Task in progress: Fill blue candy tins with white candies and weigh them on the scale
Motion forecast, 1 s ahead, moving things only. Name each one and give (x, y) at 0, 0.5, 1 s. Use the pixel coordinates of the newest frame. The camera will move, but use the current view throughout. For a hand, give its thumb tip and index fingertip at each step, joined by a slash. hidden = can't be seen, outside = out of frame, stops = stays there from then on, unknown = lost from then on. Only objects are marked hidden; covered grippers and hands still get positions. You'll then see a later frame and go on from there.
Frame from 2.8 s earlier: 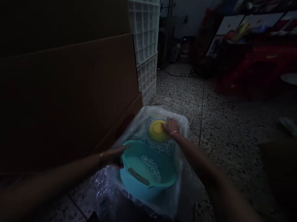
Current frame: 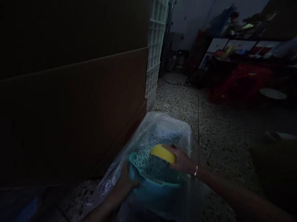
left hand: (143, 178)/(138, 162) (152, 169)/(152, 179) unknown

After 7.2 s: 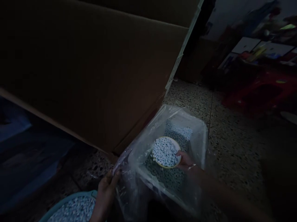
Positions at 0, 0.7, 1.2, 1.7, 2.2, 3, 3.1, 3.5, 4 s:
yellow bowl with white inside: (166, 152) (173, 155) (89, 213) (76, 221) (75, 217) outside outside outside outside
left hand: (122, 171)/(122, 170) (74, 187)/(85, 176) outside outside outside outside outside outside outside
right hand: (176, 154)/(172, 151) (184, 155)/(173, 146) (97, 204)/(96, 190) outside/(76, 196) outside/(74, 197) outside/(67, 206) outside/(65, 208) outside outside

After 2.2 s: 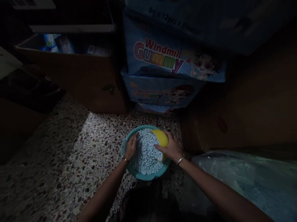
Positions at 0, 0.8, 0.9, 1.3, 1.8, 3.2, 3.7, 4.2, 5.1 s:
yellow bowl with white inside: (160, 143) (156, 143) (156, 142) (150, 143) (159, 141) (246, 192) outside (227, 169) (157, 140)
left hand: (136, 137)/(138, 134) (142, 153)/(143, 147) (141, 156)/(142, 151) (137, 158)/(136, 153) (146, 159)/(147, 150) unknown
right hand: (155, 145)/(163, 133) (156, 152)/(161, 134) (155, 152)/(160, 134) (150, 154)/(154, 134) (158, 153)/(159, 135) (243, 199)/(251, 191) outside (251, 174)/(234, 159) (156, 148)/(161, 131)

